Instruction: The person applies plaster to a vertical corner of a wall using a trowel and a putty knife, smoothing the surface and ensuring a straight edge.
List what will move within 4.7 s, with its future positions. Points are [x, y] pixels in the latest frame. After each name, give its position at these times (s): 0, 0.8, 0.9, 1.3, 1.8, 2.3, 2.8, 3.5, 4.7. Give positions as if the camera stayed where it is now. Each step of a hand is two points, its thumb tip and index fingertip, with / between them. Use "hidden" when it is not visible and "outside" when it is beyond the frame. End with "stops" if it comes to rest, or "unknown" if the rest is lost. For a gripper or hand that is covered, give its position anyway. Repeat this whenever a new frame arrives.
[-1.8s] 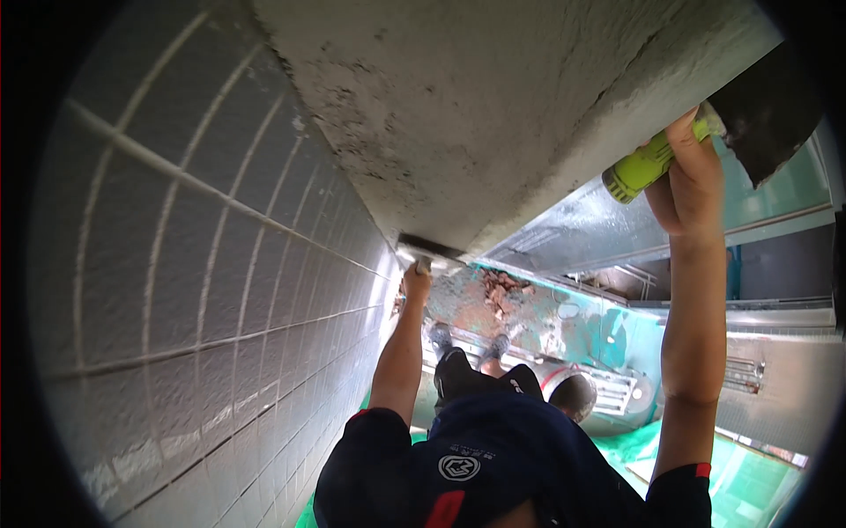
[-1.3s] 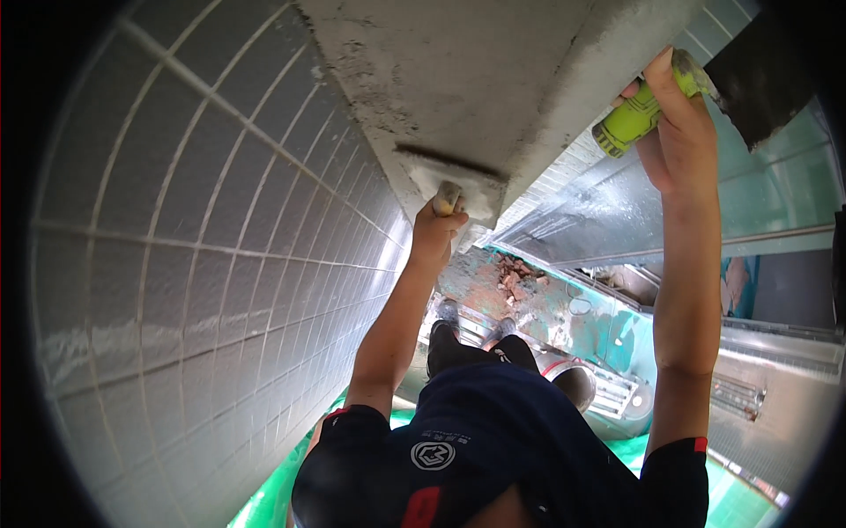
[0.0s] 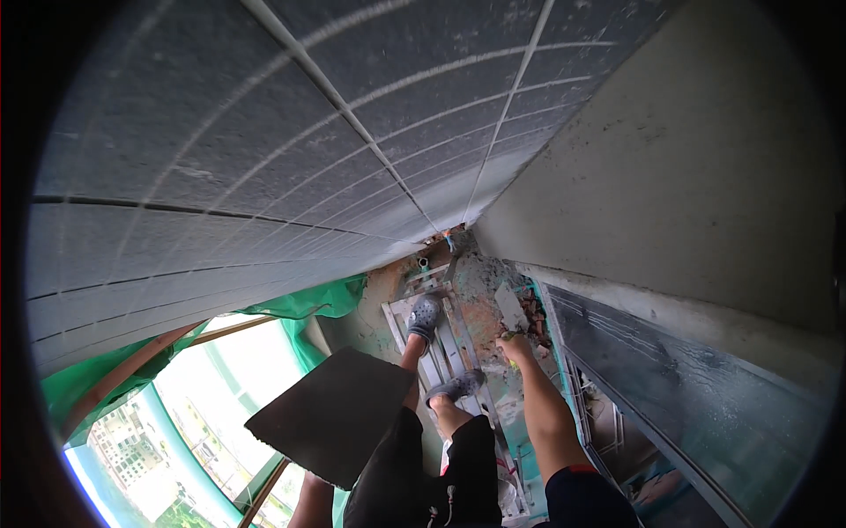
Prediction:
rectangular plastering float with yellow handle: hidden hidden hidden hidden [346, 414] [324, 428] [332, 424] [321, 423] [589, 248]
steel trowel with green handle: [510, 317] [516, 299] [525, 301] [541, 309] [560, 334] [536, 306] [554, 318] [601, 345] hidden
right hand: [497, 340]/[503, 356] [505, 321]/[513, 334] [510, 325]/[516, 335] [526, 345]/[532, 348] [544, 379]/[554, 392] [521, 335]/[524, 347] [538, 355]/[544, 371] [576, 402]/[586, 420] [795, 369]/[780, 337]

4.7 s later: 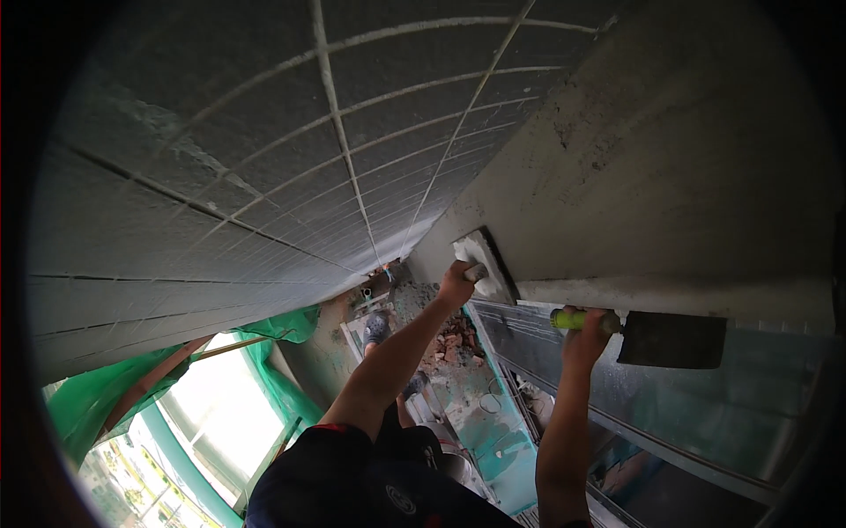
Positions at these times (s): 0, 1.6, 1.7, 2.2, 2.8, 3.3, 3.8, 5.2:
rectangular plastering float with yellow handle: [482, 267] [737, 101] hidden hidden [694, 303] [614, 296] [569, 299] [556, 259]
steel trowel with green handle: [645, 335] [682, 282] [685, 283] [703, 287] hidden hidden hidden hidden
left hand: [474, 278]/[475, 266] [740, 136]/[699, 107] unknown
right hand: [601, 309]/[595, 296] [621, 268]/[617, 269] [621, 264]/[617, 264] [647, 267]/[635, 270] unknown

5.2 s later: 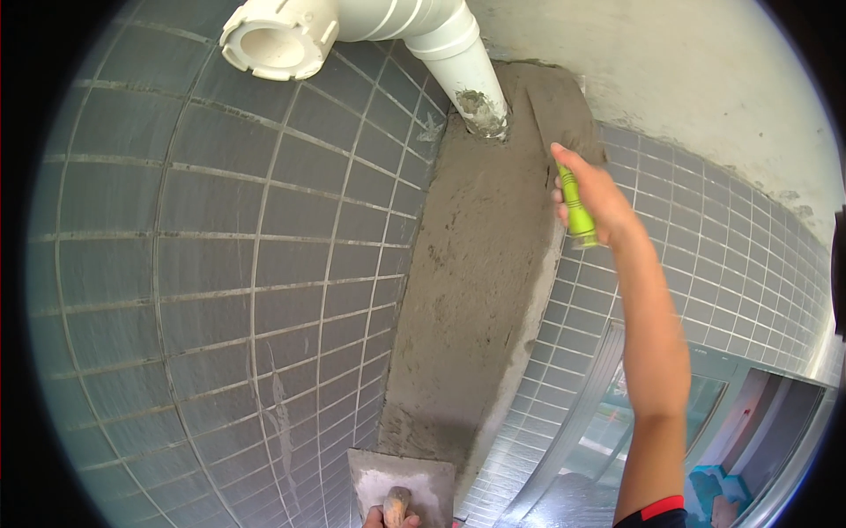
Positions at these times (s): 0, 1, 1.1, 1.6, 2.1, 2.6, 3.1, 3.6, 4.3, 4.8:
rectangular plastering float with yellow handle: [402, 495] [420, 478] [416, 478] [413, 483] [407, 490] [406, 491] [395, 489] [394, 490] [397, 494] [399, 498]
steel trowel with green handle: [564, 135] [534, 83] [534, 83] [570, 94] [579, 100] [551, 122] [613, 122] [613, 132] [604, 162] [602, 119]
left hand: [411, 518]/[396, 505] [434, 504]/[418, 489] [431, 504]/[414, 488] [423, 508]/[412, 496] [420, 517]/[412, 508] [418, 517]/[406, 512] [405, 515]/[393, 506] [400, 517]/[388, 504] [409, 522]/[398, 510] [410, 525]/[401, 515]
right hand: [561, 146]/[563, 182] [553, 68]/[584, 82] [555, 67]/[588, 81] [607, 84]/[636, 101] [613, 98]/[636, 110] [569, 133]/[598, 156] [622, 136]/[646, 165] [630, 139]/[650, 167] [638, 192]/[665, 202] [624, 162]/[649, 158]

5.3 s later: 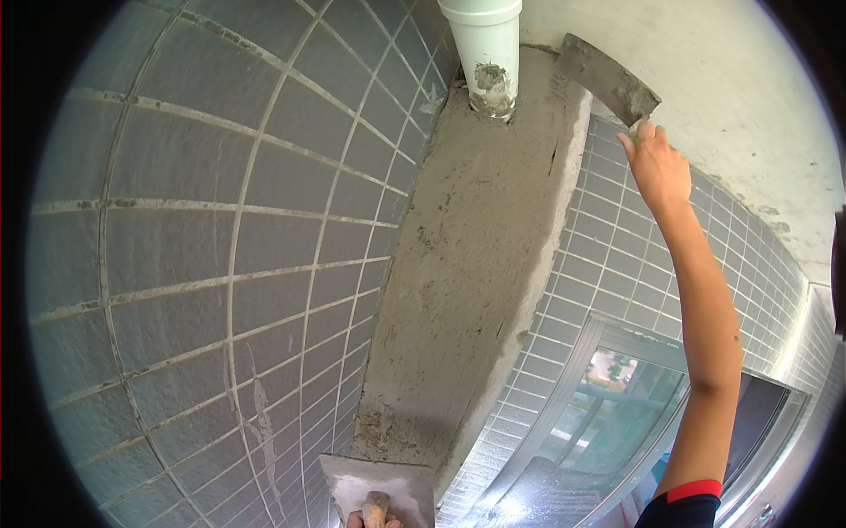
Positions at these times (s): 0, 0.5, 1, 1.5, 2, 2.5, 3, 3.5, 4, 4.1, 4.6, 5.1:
rectangular plastering float with yellow handle: [379, 495] [379, 495] [385, 498] [384, 501] [378, 500] [385, 499] [381, 498] [453, 401] [561, 145] [546, 134] [548, 133] [561, 196]
steel trowel with green handle: [619, 90] [618, 85] [640, 92] [564, 216] [599, 196] [595, 136] [563, 109] [595, 280] [541, 328] stops
left hand: [394, 522]/[382, 518] [394, 521]/[384, 517] [395, 522]/[383, 513] [398, 525]/[387, 516] [391, 524]/[378, 515] [399, 524]/[386, 513] [395, 525]/[381, 512] [445, 426]/[430, 412] [584, 102]/[549, 98] [575, 91]/[543, 92] [576, 90]/[554, 102] [585, 161]/[554, 156]
right hand: [622, 138]/[646, 135] [623, 139]/[645, 135] [632, 161]/[659, 159] [573, 247]/[564, 263] [603, 240]/[606, 265] [610, 164]/[624, 193] [558, 119]/[552, 141] [557, 321]/[559, 335] [498, 359]/[494, 365] [498, 359]/[495, 365] [501, 359]/[500, 364] [503, 357]/[502, 362]

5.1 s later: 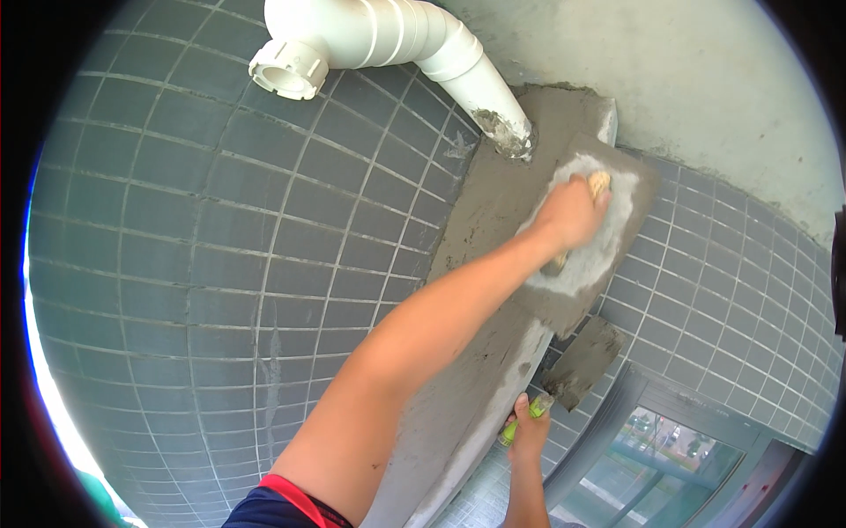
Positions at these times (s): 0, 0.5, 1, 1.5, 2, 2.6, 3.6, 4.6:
rectangular plastering float with yellow handle: [584, 232] [553, 234] [475, 345] [491, 247] [404, 445] [459, 374] [354, 497] [357, 522]
steel trowel with green handle: [574, 372] [574, 374] [578, 375] [576, 374] [571, 375] [574, 380] [563, 468] outside
left hand: [604, 194]/[577, 193] [571, 204]/[542, 199] [480, 326]/[460, 321] [500, 213]/[477, 220] [402, 447]/[390, 440] [462, 370]/[444, 367] [354, 502]/[344, 497] outside/[345, 523]
right hand: [523, 393]/[525, 400] [522, 395]/[523, 403] [527, 395]/[528, 404] [527, 395]/[527, 406] [527, 394]/[524, 404] [526, 395]/[525, 406] [498, 496]/[504, 500] outside

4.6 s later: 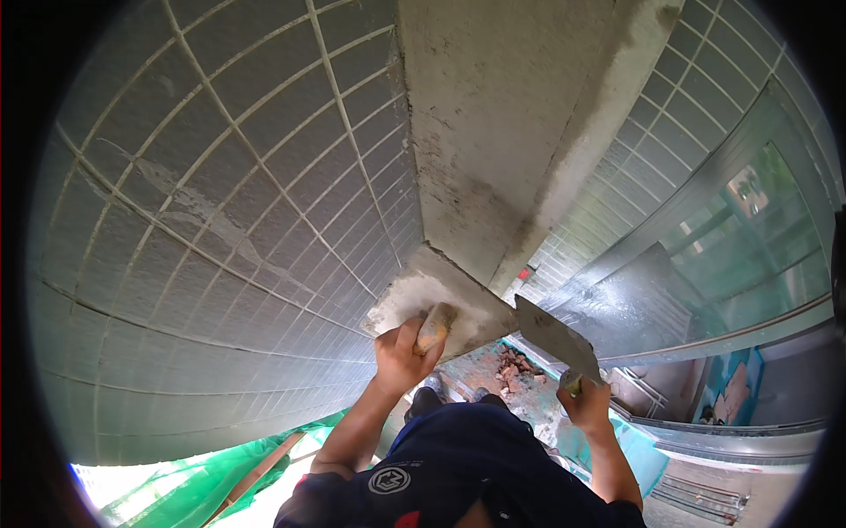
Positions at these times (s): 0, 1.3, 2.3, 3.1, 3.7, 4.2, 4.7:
rectangular plastering float with yellow handle: [436, 310] [369, 303] [333, 299] [405, 317] [413, 305] [490, 156] [521, 78]
steel trowel with green handle: [560, 346] [569, 300] [523, 323] [617, 211] [714, 59] [750, 157] [692, 131]
left hand: [441, 337]/[422, 319] [338, 308]/[347, 290] [339, 300]/[362, 288] [383, 315]/[402, 301] [385, 304]/[406, 290] [488, 172]/[465, 175] [528, 72]/[486, 76]
right hand: [564, 387]/[571, 372] [569, 363]/[578, 350] [540, 364]/[547, 341] [591, 310]/[607, 289] [767, 202]/[736, 203] [652, 169]/[656, 179] [604, 144]/[601, 154]

